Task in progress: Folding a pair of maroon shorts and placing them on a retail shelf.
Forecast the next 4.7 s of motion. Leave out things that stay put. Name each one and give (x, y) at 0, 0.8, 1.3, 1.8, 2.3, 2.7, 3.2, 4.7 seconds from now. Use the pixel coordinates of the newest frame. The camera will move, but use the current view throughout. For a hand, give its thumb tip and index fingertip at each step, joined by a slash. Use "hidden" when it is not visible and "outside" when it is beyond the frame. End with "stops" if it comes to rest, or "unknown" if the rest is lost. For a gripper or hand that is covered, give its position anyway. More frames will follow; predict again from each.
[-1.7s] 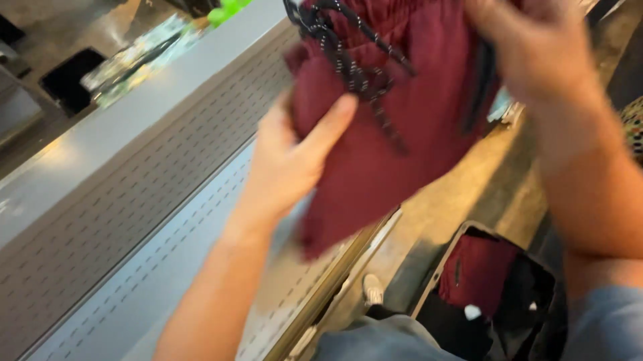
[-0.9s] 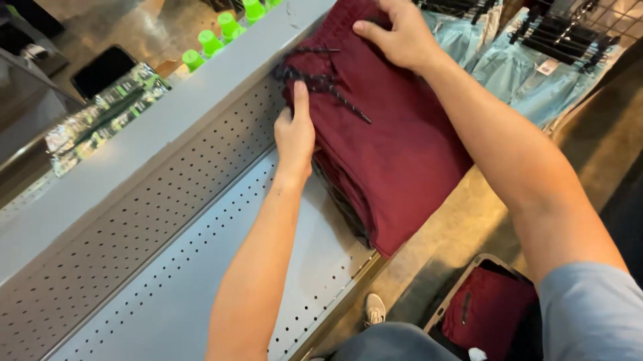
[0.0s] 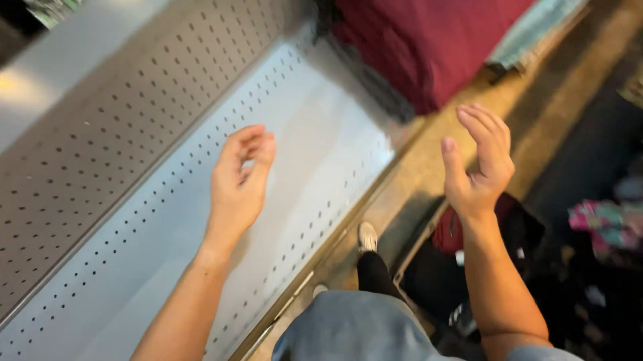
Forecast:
maroon drawstring pants: (452, 229) (452, 229) (452, 229) (452, 229) (508, 175) (528, 176) (570, 223) outside
left hand: (270, 147)/(263, 132) (637, 259)/outside (525, 259)/(520, 239) (487, 260)/(487, 252) (469, 243)/(468, 237) (470, 248)/(468, 241) (545, 254)/(557, 221) (482, 352)/(460, 324)
right hand: (445, 137)/(458, 112) outside (517, 253)/(515, 248) (488, 205)/(481, 206) (498, 196)/(485, 201) (507, 205)/(508, 207) (547, 247)/(553, 239) outside

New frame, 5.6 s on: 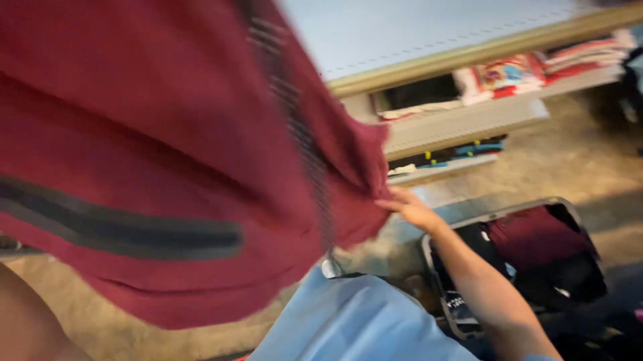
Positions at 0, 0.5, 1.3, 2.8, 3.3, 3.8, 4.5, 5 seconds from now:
maroon drawstring pants: (191, 150) (311, 147) (312, 47) (319, 83) (293, 39) (293, 57) (236, 46) (265, 64)
right hand: (384, 204)/(384, 202) (538, 67)/(545, 62) (445, 42)/(464, 13) (540, 13)/(530, 26) unknown

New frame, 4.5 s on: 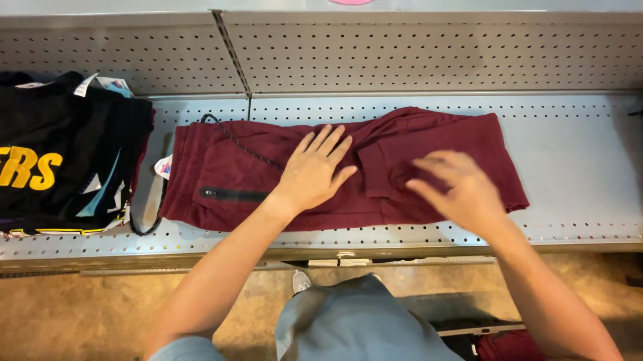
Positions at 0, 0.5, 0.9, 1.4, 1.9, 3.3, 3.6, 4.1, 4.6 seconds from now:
maroon drawstring pants: (352, 175) (354, 169) (285, 167) (235, 185) (240, 180) (384, 162) (379, 156) (395, 154) (382, 154)
left hand: (353, 169)/(348, 136) (373, 178)/(372, 149) (366, 193)/(358, 153) (300, 241)/(288, 232) (171, 201)/(146, 199) (309, 157)/(316, 113) (452, 188)/(448, 134) (445, 146)/(429, 135) (427, 149)/(438, 145)
right hand: (413, 187)/(417, 162) (502, 142)/(493, 138) (330, 89)/(320, 69) (147, 165)/(151, 162) (225, 213)/(208, 171) (496, 192)/(508, 184) (484, 154)/(481, 117) (571, 104)/(571, 90) (432, 69)/(444, 87)

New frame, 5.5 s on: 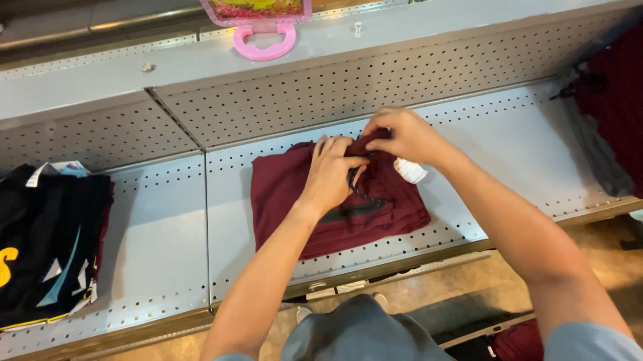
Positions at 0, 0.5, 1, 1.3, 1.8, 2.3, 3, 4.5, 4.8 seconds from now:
left hand: (364, 169)/(365, 165) (366, 189)/(364, 188) (362, 180)/(365, 181) (363, 179)/(367, 181) (363, 166)/(366, 156) (370, 116)/(358, 138) (390, 154)/(384, 158) (338, 147)/(346, 158) (350, 223)/(357, 229)
right hand: (371, 150)/(369, 138) (374, 168)/(371, 140) (402, 115)/(405, 105) (362, 154)/(363, 148) (513, 77)/(500, 71) (389, 151)/(381, 154) (374, 128)/(378, 120) (387, 127)/(374, 118) (373, 134)/(370, 131)

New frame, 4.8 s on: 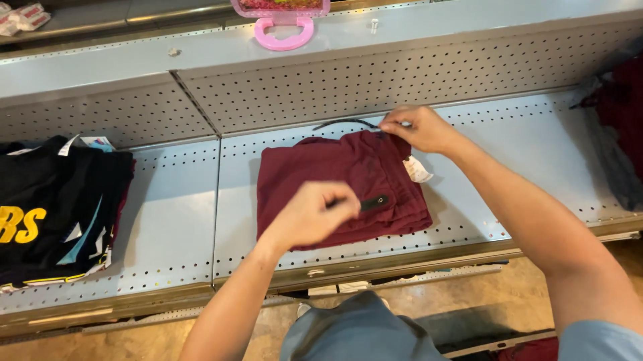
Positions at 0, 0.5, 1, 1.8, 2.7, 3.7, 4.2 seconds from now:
left hand: (351, 209)/(357, 215) (376, 160)/(370, 155) (360, 121)/(367, 132) (371, 138)/(377, 127) (364, 135)/(368, 127) (366, 142)/(360, 147) (348, 170)/(336, 164)
right hand: (383, 131)/(381, 128) (394, 125)/(387, 122) (415, 94)/(419, 117) (378, 132)/(375, 122) (378, 140)/(376, 132) (371, 138)/(367, 131) (368, 114)/(374, 108)

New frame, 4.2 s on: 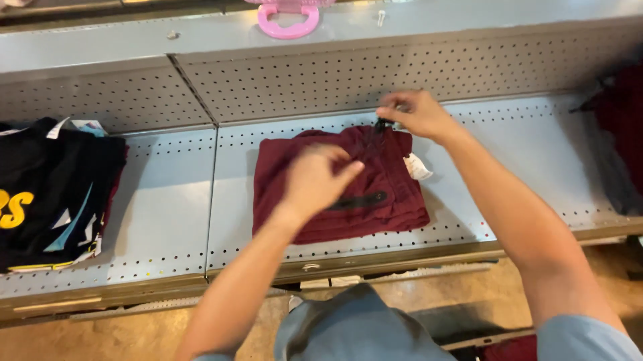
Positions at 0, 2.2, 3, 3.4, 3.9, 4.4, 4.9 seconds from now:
maroon drawstring pants: (340, 186) outside outside outside outside outside hidden
left hand: (357, 168)/(344, 161) outside outside outside outside outside outside
right hand: (378, 112)/(384, 105) outside outside outside outside outside outside

